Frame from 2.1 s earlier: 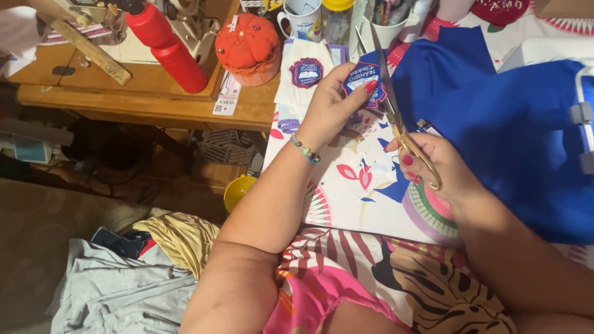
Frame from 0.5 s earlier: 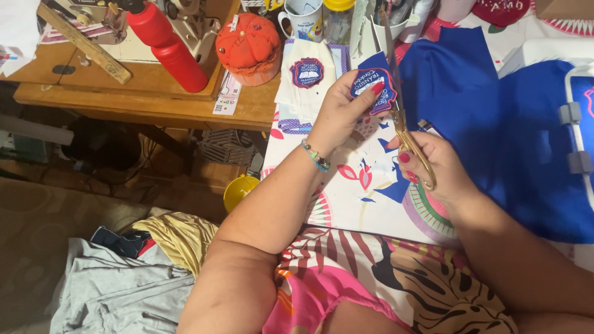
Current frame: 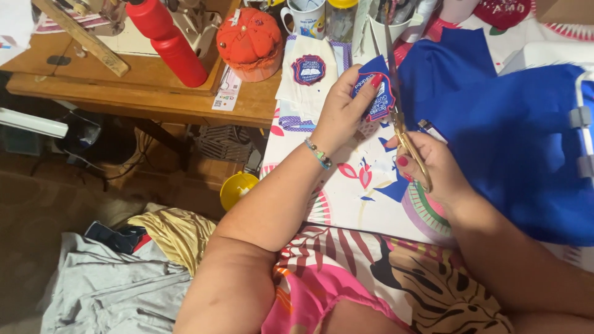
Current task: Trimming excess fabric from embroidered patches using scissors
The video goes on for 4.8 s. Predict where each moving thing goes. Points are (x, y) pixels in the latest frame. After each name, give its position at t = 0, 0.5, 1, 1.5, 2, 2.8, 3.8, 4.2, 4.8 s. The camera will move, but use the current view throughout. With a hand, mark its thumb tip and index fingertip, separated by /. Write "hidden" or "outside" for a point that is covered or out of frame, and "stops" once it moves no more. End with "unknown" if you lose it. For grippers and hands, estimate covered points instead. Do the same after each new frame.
blue embroidered patch with pink border: (376, 93) (381, 98) (375, 98) (366, 102) (362, 100) (370, 104) (359, 109) (357, 110) (363, 112)
left hand: (371, 80)/(377, 75) (380, 86)/(386, 86) (377, 82)/(383, 87) (373, 86)/(377, 89) (369, 87)/(371, 89) (378, 93)/(382, 91) (375, 99)/(376, 97) stops
right hand: (395, 157)/(391, 147) (401, 156)/(396, 149) (406, 161)/(404, 148) (403, 166)/(404, 152) (404, 164)/(404, 152) (400, 159)/(399, 148) (403, 167)/(405, 149) (404, 170)/(407, 152) (406, 162)/(401, 145)

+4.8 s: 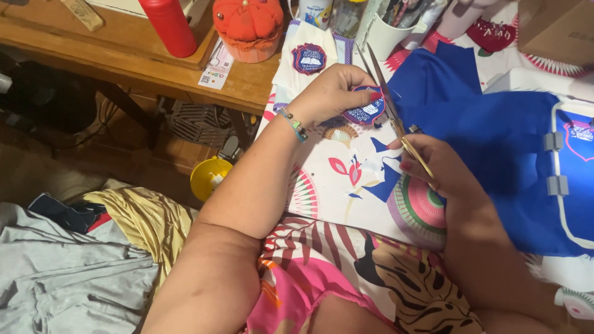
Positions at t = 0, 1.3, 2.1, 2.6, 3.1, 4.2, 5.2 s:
blue embroidered patch with pink border: (367, 107) (369, 113) (374, 111) (375, 111) (377, 112) (388, 128) (402, 111)
gold-handled scissors: (394, 121) (393, 119) (394, 119) (394, 120) (394, 120) (431, 109) (442, 107)
left hand: (377, 96)/(383, 94) (377, 97)/(382, 101) (377, 94)/(383, 101) (377, 91)/(382, 100) (377, 91)/(383, 99) (395, 129)/(401, 116) (410, 116)/(411, 109)
right hand: (396, 163)/(392, 146) (394, 161)/(389, 147) (393, 158)/(386, 151) (391, 155)/(383, 150) (392, 153)/(384, 150) (405, 143)/(411, 127) (409, 139)/(420, 125)

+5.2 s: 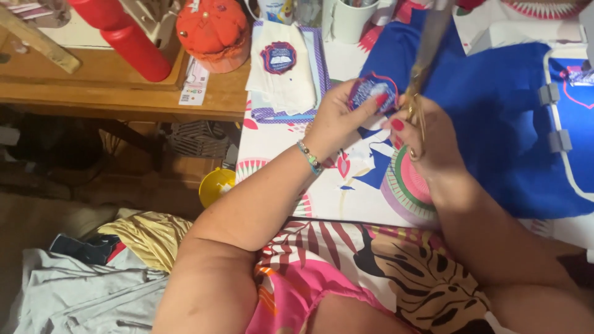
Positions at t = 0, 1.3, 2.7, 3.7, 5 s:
blue embroidered patch with pink border: (373, 95) (339, 64) (336, 64) (341, 68) (358, 69)
gold-handled scissors: (417, 82) (375, 96) (373, 99) (373, 101) (424, 89)
left hand: (383, 99)/(382, 91) (347, 65)/(350, 60) (345, 65)/(346, 58) (348, 69)/(351, 66) (361, 70)/(360, 74)
right hand: (389, 121)/(398, 104) (383, 142)/(373, 134) (382, 140)/(370, 135) (382, 138)/(369, 136) (429, 121)/(430, 110)

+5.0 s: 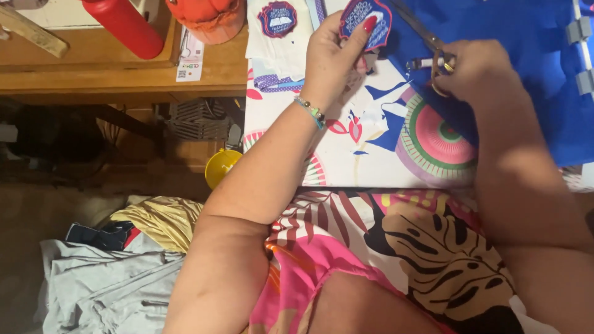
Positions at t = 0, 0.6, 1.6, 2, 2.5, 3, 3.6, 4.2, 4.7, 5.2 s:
blue embroidered patch with pink border: (367, 22) (374, 18) (370, 25) (374, 32) (377, 35) (376, 35) (378, 45) (384, 28) stops
gold-handled scissors: (434, 45) (420, 30) (438, 45) stops
small lighter: (423, 64) (423, 64) (381, 74) (385, 72) (386, 69) (391, 61) (412, 37) (391, 70) (392, 64) (394, 61)
left hand: (371, 23)/(369, 29) (367, 24)/(372, 20) (364, 25)/(349, 46) (370, 35)/(362, 47) (371, 37)/(364, 49) (371, 38)/(363, 51) (379, 42)/(364, 54) (375, 30)/(365, 47) (378, 33)/(367, 47) (378, 33)/(364, 51)
right hand: (440, 79)/(441, 67) (425, 69)/(421, 61) (384, 68)/(365, 70) (389, 57)/(368, 58) (393, 53)/(367, 51) (398, 49)/(386, 59) (392, 42)/(394, 38) (389, 55)/(383, 58) (396, 50)/(383, 50) (399, 48)/(386, 47)

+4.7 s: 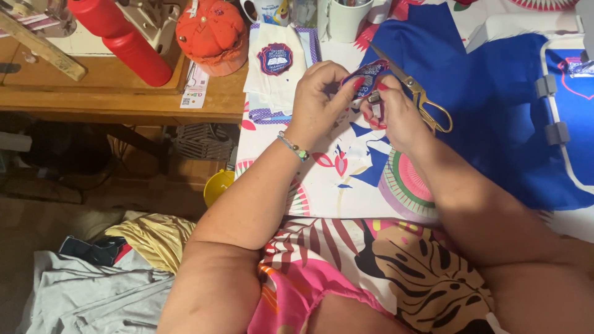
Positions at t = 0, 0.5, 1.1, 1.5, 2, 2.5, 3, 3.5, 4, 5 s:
small lighter: (376, 105) (378, 102) (381, 101) (381, 101) (385, 95) (412, 78) (375, 111) (369, 105) (378, 100) (403, 85)
left hand: (358, 79)/(349, 91) (358, 80)/(347, 94) (355, 84)/(351, 93) (354, 83)/(350, 92) (358, 85)/(345, 99) (364, 93)/(361, 97) (353, 77)/(346, 89) (352, 77)/(345, 90) (353, 80)/(348, 90) (363, 82)/(365, 87)
right hand: (380, 93)/(368, 92) (383, 91)/(371, 90) (385, 82)/(375, 85) (384, 82)/(375, 84) (393, 75)/(384, 81) (395, 77)/(375, 65) (376, 102)/(372, 103) (375, 93)/(366, 101) (385, 85)/(372, 75) (382, 77)/(384, 89)

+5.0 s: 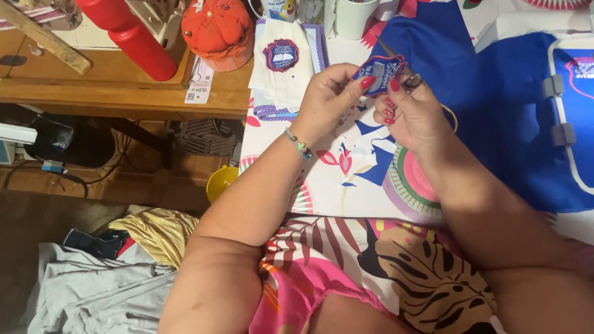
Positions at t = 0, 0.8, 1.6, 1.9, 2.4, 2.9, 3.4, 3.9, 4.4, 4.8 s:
blue embroidered patch with pink border: (380, 73) (369, 70) (367, 72) (368, 73) (373, 80) (374, 68) stops
small lighter: (411, 83) (381, 103) (384, 99) (383, 99) (411, 87) (385, 109) (386, 109) (378, 105) (385, 101) (389, 98)
left hand: (371, 79)/(372, 84) (356, 73)/(356, 77) (356, 72)/(354, 79) (357, 74)/(354, 81) (362, 82)/(345, 90) (359, 77)/(359, 85) (358, 76)/(354, 87) stops
right hand: (390, 74)/(391, 87) (384, 91)/(378, 89) (391, 84)/(383, 83) (390, 81)/(383, 82) (385, 88)/(398, 93) (383, 95)/(380, 95) (384, 91)/(381, 95) (383, 93)/(375, 90) (391, 85)/(384, 86) (397, 81)/(392, 86)

